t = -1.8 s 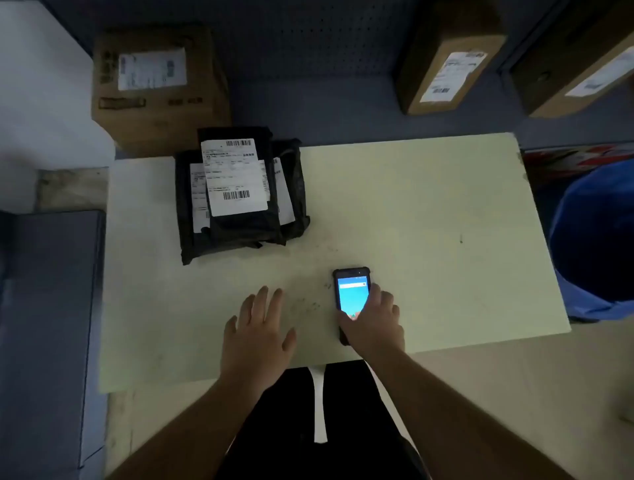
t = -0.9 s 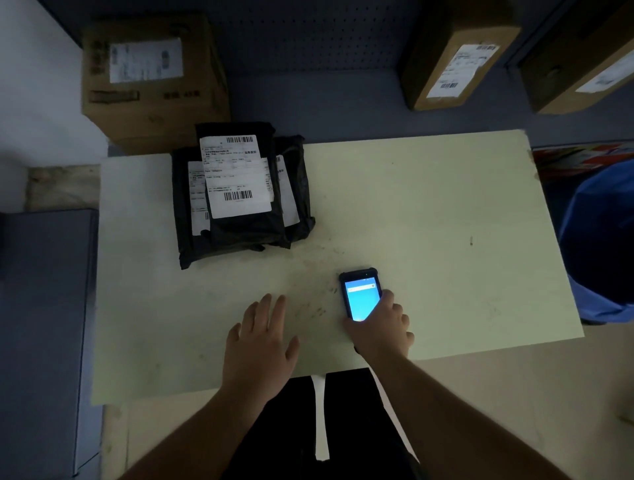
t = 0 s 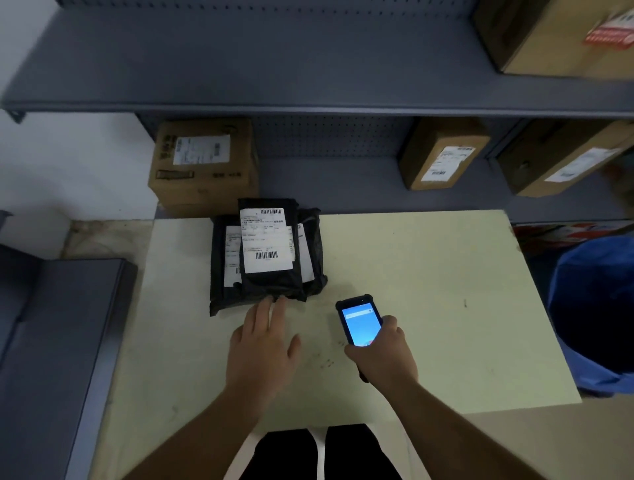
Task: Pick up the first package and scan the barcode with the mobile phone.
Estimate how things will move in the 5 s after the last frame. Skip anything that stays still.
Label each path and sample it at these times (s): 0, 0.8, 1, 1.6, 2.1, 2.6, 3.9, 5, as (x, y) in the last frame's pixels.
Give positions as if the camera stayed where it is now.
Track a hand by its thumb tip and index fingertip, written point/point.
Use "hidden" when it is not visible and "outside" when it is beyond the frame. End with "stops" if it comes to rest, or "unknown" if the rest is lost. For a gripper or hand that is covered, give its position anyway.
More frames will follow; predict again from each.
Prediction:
black handheld scanner phone: (364, 334) (360, 321) (363, 322) (364, 328) (356, 315) (344, 305) (343, 306) (457, 304)
slim black mailer bag with label: (269, 246) (269, 246) (269, 246) (275, 243) (280, 246) (284, 236) (286, 240) (386, 257)
left hand: (295, 336)/(278, 301) (260, 263)/(229, 270) (271, 268)/(259, 274) (283, 275)/(275, 283) (288, 284)/(283, 280) (285, 288)/(271, 269) (288, 293)/(278, 278) (391, 294)/(381, 293)
right hand: (348, 349)/(376, 326) (345, 338)/(369, 312) (349, 340)/(372, 314) (351, 343)/(373, 323) (343, 331)/(363, 308) (328, 321)/(352, 303) (326, 320)/(350, 304) (442, 312)/(458, 304)

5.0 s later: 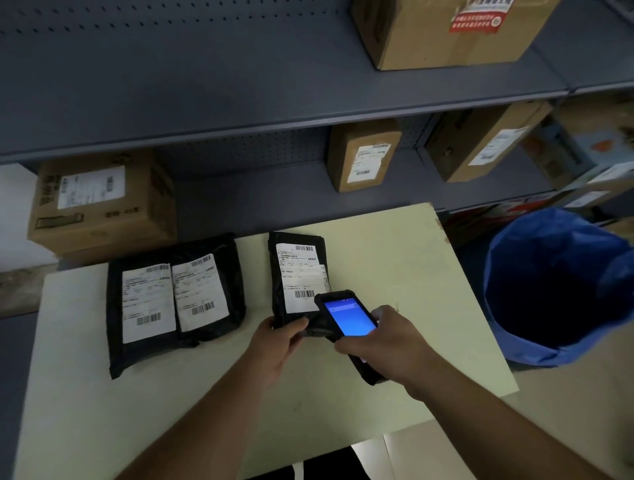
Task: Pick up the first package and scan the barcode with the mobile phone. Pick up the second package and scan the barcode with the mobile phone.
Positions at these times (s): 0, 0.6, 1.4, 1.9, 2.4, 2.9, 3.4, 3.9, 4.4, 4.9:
black handheld scanner phone: (358, 333) (409, 330) (427, 329) (386, 327) (304, 345) (227, 356) (195, 359) (200, 358) (205, 361) (215, 364)
slim black mailer bag with label: (300, 280) (348, 264) (376, 255) stops
left hand: (307, 321)/(300, 319) (357, 302)/(350, 300) (383, 290)/(370, 282) (345, 291)/(318, 281) (270, 304)/(251, 293) (160, 325)/(147, 319) (121, 338)/(97, 338) (159, 327)/(131, 334) (171, 326)/(136, 339) (152, 341)/(150, 347)
right hand: (339, 346)/(362, 330) (393, 340)/(415, 327) (415, 335)/(435, 322) (372, 335)/(393, 318) (288, 362)/(312, 338) (207, 380)/(237, 346) (173, 378)/(204, 342) (182, 375)/(209, 345) (185, 378)/(213, 350) (195, 382)/(224, 353)

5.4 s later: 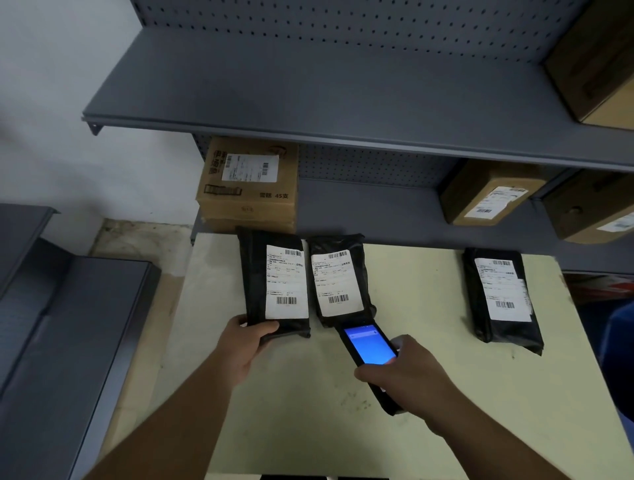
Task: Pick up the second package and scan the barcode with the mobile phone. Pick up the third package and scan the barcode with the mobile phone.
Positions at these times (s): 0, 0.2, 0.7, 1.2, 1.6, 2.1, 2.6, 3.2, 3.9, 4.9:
black handheld scanner phone: (376, 360) (374, 358) (349, 344) (345, 346) (357, 341) (418, 340) (488, 343) (540, 355) (560, 365) (446, 352)
wide black mailer bag with label: (277, 283) (272, 272) (281, 261) (283, 264) (291, 260) (351, 264) (415, 279) (444, 286) (466, 290) (463, 293)
left hand: (276, 326)/(261, 318) (272, 322)/(255, 309) (281, 317)/(264, 296) (283, 318)/(266, 297) (291, 313)/(273, 294) (351, 304)/(337, 297) (419, 312)/(409, 309) (448, 321)/(437, 321) (466, 321)/(457, 312) (355, 307)/(338, 300)
right hand: (362, 376)/(381, 358) (357, 375)/(378, 357) (329, 359)/(353, 350) (324, 358)/(349, 340) (340, 354)/(360, 342) (402, 351)/(419, 340) (476, 350)/(487, 344) (531, 361)/(541, 355) (548, 369)/(559, 362) (430, 364)/(446, 350)

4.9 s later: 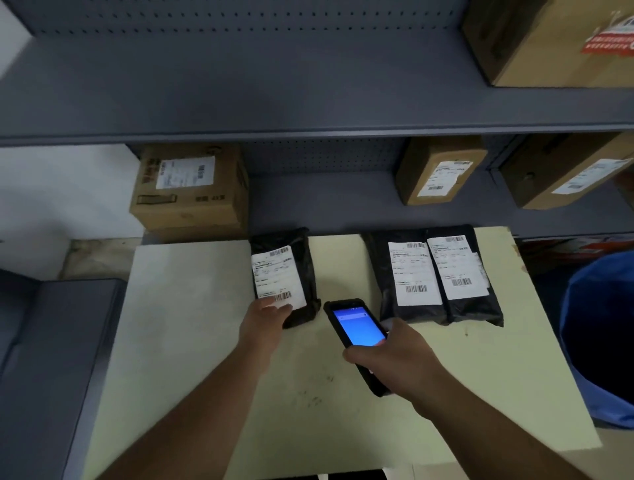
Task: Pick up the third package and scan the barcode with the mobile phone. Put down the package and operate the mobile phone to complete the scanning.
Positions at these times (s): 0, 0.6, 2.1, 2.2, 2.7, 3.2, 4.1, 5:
black handheld scanner phone: (366, 342) (342, 339) (367, 350) (362, 352) (325, 359) (305, 363) (321, 355) (472, 339)
plump black mailer bag with label: (283, 277) (282, 279) (289, 288) (288, 289) (275, 284) (265, 290) (281, 279) (424, 269)
left hand: (289, 304)/(277, 298) (281, 307)/(261, 305) (295, 319)/(284, 309) (294, 321)/(283, 310) (276, 327)/(268, 309) (265, 335)/(262, 316) (284, 327)/(286, 309) (425, 314)/(434, 300)
right hand: (347, 357)/(368, 340) (326, 349)/(350, 333) (351, 365)/(374, 353) (346, 367)/(369, 355) (303, 374)/(332, 357) (281, 379)/(314, 360) (300, 370)/(327, 350) (461, 351)/(474, 346)

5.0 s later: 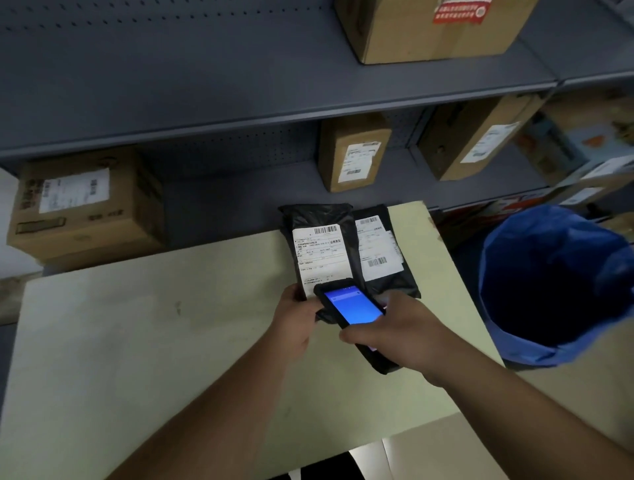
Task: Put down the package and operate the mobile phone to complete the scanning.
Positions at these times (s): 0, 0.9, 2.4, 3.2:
black handheld scanner phone: (361, 322) (416, 322) (241, 375) (255, 408)
plump black mailer bag with label: (323, 257) (362, 252) (353, 260) (353, 260)
left hand: (331, 302)/(336, 286) (366, 285)/(360, 280) (196, 359)/(178, 351) (196, 408)/(184, 388)
right hand: (346, 337)/(367, 327) (403, 332)/(422, 323) (224, 393)/(256, 368) (237, 422)/(270, 402)

